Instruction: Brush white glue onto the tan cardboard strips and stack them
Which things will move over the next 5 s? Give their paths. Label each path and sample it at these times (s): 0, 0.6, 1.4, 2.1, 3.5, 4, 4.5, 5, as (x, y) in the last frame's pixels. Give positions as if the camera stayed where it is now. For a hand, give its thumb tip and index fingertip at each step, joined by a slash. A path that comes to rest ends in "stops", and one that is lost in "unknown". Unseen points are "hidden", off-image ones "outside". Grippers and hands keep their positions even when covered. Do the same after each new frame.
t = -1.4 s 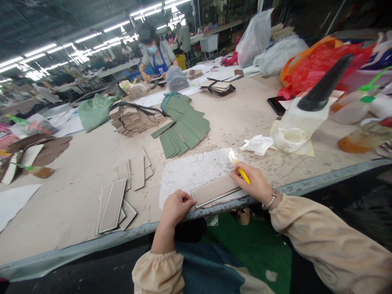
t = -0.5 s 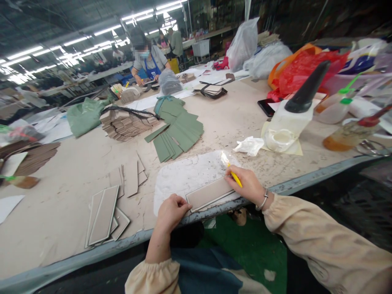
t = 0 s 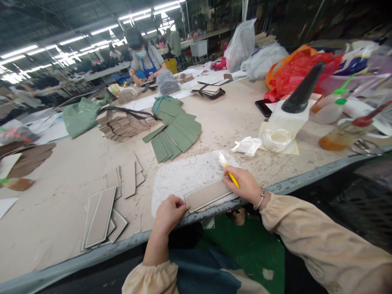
yellow glue brush: (230, 175) (225, 179) (232, 188) (230, 186) (236, 176) (231, 175) (233, 173) (248, 164)
layered tan cardboard strip: (208, 195) (209, 196) (211, 194) (210, 193) (126, 202) (92, 216) stops
pale green-edged backing strip: hidden hidden hidden hidden hidden hidden (164, 148) (145, 147)
left hand: (186, 206)/(184, 209) (188, 204)/(193, 198) (194, 204)/(195, 193) (207, 221)/(197, 200) (118, 206)/(119, 217) (142, 183)/(134, 178) (169, 154)/(163, 159) (136, 160)/(140, 163)
right hand: (226, 180)/(225, 177) (220, 185)/(220, 182) (224, 202)/(228, 195) (225, 202)/(227, 194) (230, 187)/(230, 181) (225, 186)/(226, 182) (228, 182)/(228, 179) (241, 168)/(238, 162)

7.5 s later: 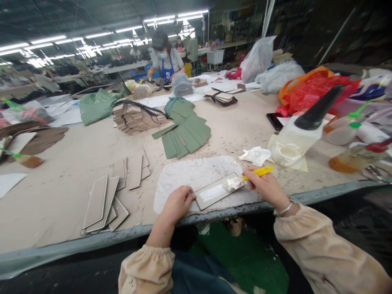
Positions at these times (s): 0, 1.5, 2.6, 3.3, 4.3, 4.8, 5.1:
yellow glue brush: (250, 176) (253, 173) (268, 173) (255, 173) (248, 196) (251, 187) (257, 185)
left hand: (193, 195)/(193, 194) (201, 208)/(198, 192) stops
right hand: (245, 171)/(245, 178) (249, 170)/(251, 176) (259, 168)/(257, 174) (252, 169)/(251, 175) (243, 194)/(241, 195) (246, 187)/(243, 186) (248, 185)/(245, 184)

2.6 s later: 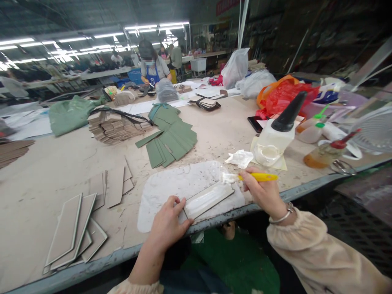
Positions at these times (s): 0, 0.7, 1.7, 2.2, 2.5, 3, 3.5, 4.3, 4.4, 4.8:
yellow glue brush: (251, 177) (240, 177) (235, 202) (236, 193) (242, 190) (219, 202) (215, 205) (217, 199) (215, 202) (235, 183)
right hand: (242, 173)/(241, 178) (236, 173)/(236, 179) (230, 201)/(228, 201) (232, 193)/(229, 192) (234, 191)/(231, 189) (215, 201)/(212, 202) (211, 203)/(209, 206) (212, 195)/(213, 201) (208, 200)/(209, 205) (230, 181)/(232, 188)

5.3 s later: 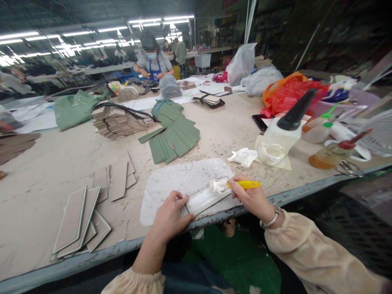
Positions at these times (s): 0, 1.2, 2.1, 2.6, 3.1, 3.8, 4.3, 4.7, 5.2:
yellow glue brush: (236, 185) (247, 179) (241, 183) (241, 183) (238, 184) (245, 175) (244, 178) (241, 176) (230, 178)
pale green-edged backing strip: (209, 198) (207, 200) (207, 200) (207, 200) (207, 200) (207, 200) (207, 200) (207, 200) (201, 203)
plain tan cardboard strip: (119, 180) (119, 180) (119, 180) (114, 180) (111, 180) (160, 177) (210, 200) (209, 197) (206, 198)
left hand: (193, 216)/(189, 198) (168, 196)/(164, 186) (116, 197)/(117, 199) (120, 191)/(113, 195) (104, 194)/(105, 196) (138, 194)/(140, 196) (188, 203)/(186, 208) (175, 206)/(175, 210) (182, 212)/(178, 213)
right hand: (231, 182)/(230, 187) (238, 180)/(235, 172) (233, 189)/(230, 180) (233, 190)/(230, 181) (231, 189)/(228, 181) (238, 183)/(234, 175) (233, 186)/(238, 183) (231, 181)/(235, 180) (222, 184)/(225, 184)

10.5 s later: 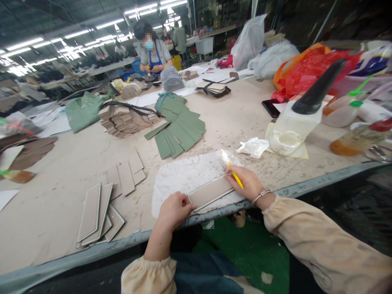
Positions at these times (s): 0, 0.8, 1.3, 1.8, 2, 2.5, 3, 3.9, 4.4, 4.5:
left hand: (194, 206)/(187, 209) (193, 206)/(188, 205) (197, 210)/(194, 190) (199, 210)/(198, 196) (199, 210)/(197, 197) (204, 206)/(199, 195) (205, 205)/(199, 196) (209, 204)/(202, 194) stops

